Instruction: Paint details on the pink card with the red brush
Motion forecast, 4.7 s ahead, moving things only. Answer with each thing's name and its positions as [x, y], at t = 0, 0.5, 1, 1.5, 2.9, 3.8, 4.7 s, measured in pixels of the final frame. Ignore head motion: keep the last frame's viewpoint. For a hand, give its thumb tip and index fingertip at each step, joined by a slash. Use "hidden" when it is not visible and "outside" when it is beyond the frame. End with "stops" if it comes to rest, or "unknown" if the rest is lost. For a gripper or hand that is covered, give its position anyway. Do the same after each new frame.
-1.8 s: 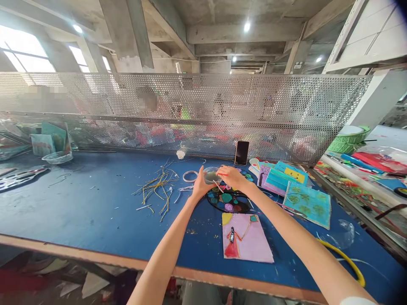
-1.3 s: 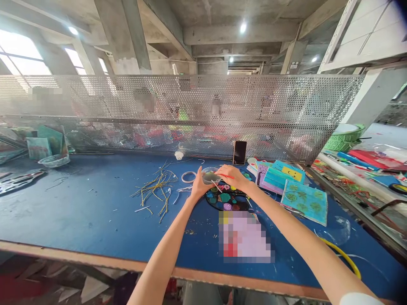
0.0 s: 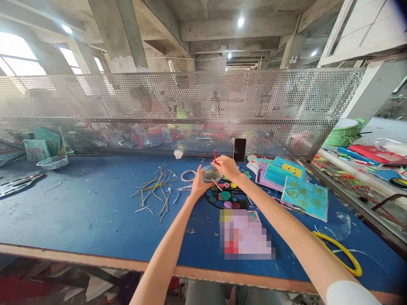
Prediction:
long red paintbrush: [215, 159] [218, 161] [221, 164] [219, 164] [241, 161] [246, 160] [241, 155]
right hand: [211, 165]/[212, 162] [213, 168]/[213, 164] [213, 170]/[213, 167] [213, 170]/[213, 166] [232, 163]/[231, 168] [237, 162]/[234, 166] [235, 156]/[234, 163]

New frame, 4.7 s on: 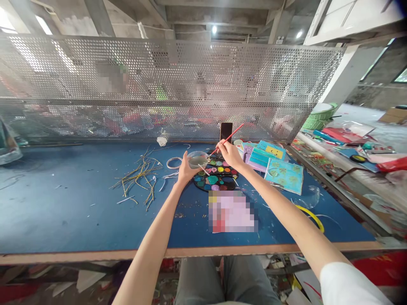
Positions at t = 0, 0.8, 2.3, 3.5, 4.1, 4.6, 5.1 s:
long red paintbrush: [226, 140] [270, 157] [263, 173] [279, 174] stops
right hand: [220, 141]/[219, 149] [257, 156]/[251, 164] [249, 175]/[244, 176] [265, 174]/[263, 186] stops

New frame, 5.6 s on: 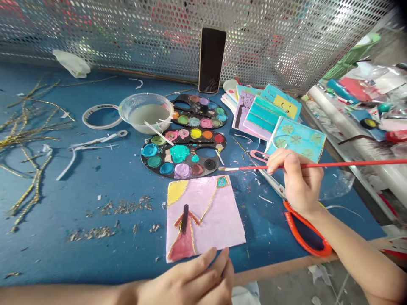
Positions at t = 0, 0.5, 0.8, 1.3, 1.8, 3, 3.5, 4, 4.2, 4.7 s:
long red paintbrush: [313, 165] [288, 169] [280, 167] [316, 167] [316, 164] [314, 165] [292, 171] [297, 165] [317, 156] [315, 157]
left hand: [226, 303]/[226, 288] [222, 304]/[223, 289] [220, 304]/[222, 292] [221, 304]/[225, 290] [221, 304]/[227, 289] [221, 303]/[228, 288] outside/[226, 295] stops
right hand: [290, 156]/[270, 175] [262, 164]/[240, 160] [253, 164]/[234, 160] [292, 158]/[270, 178] [287, 158]/[268, 177] [287, 158]/[268, 178] [265, 165]/[242, 164] [269, 159]/[248, 166] [291, 150]/[271, 172] [289, 151]/[272, 175]

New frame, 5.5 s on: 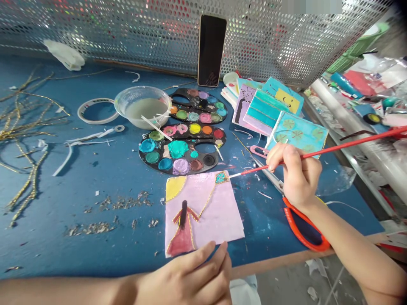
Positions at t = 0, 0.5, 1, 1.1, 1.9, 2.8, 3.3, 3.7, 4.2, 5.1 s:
long red paintbrush: [314, 153] [314, 157] [312, 157] [312, 157] [312, 157] [312, 158] [287, 141] [277, 171] [317, 155] [317, 158]
left hand: [218, 301]/[223, 286] [218, 301]/[223, 287] [220, 302]/[222, 288] [219, 302]/[222, 288] [218, 301]/[221, 288] [218, 302]/[222, 289] outside [229, 256]/[225, 251] [213, 41]/[197, 32] [193, 55]/[181, 49]
right hand: [290, 147]/[272, 172] [296, 149]/[275, 173] [287, 151]/[270, 175] [288, 151]/[270, 175] [288, 151]/[271, 175] [287, 152]/[270, 176] [302, 127]/[261, 139] [267, 159]/[251, 158] [305, 139]/[294, 133] [306, 138]/[292, 134]

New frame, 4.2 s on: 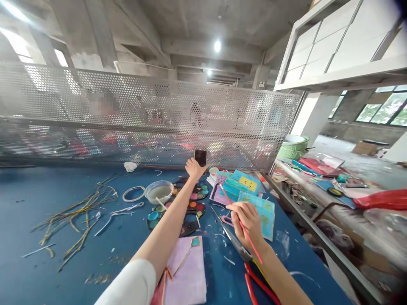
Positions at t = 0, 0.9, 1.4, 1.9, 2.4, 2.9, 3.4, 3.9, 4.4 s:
left hand: [203, 162]/[197, 159] [196, 165]/[191, 162] [196, 170]/[192, 168] [196, 171]/[192, 169] [196, 171]/[192, 169] [192, 159]/[188, 158] [191, 161]/[187, 160] stops

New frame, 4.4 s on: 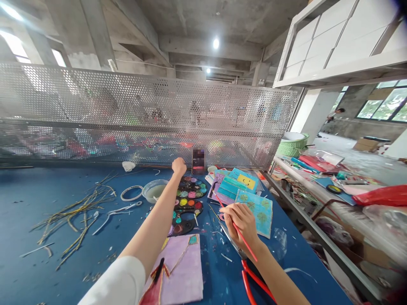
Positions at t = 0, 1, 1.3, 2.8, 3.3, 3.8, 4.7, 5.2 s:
long red paintbrush: [235, 225] [236, 229] [235, 231] [234, 237] [235, 236] [242, 225] [232, 215] [232, 227]
left hand: [189, 163]/[184, 161] [179, 151]/[176, 151] [142, 171]/[145, 173] [140, 212]/[143, 206] [133, 202]/[138, 203] [124, 201]/[108, 227] [126, 204]/[119, 226] [132, 205]/[130, 228]
right hand: [226, 213]/[221, 213] [226, 214]/[220, 215] [226, 216]/[219, 218] [225, 224]/[216, 224] [225, 224]/[216, 224] [226, 217]/[224, 227] [228, 208]/[229, 220] [226, 221]/[224, 235]

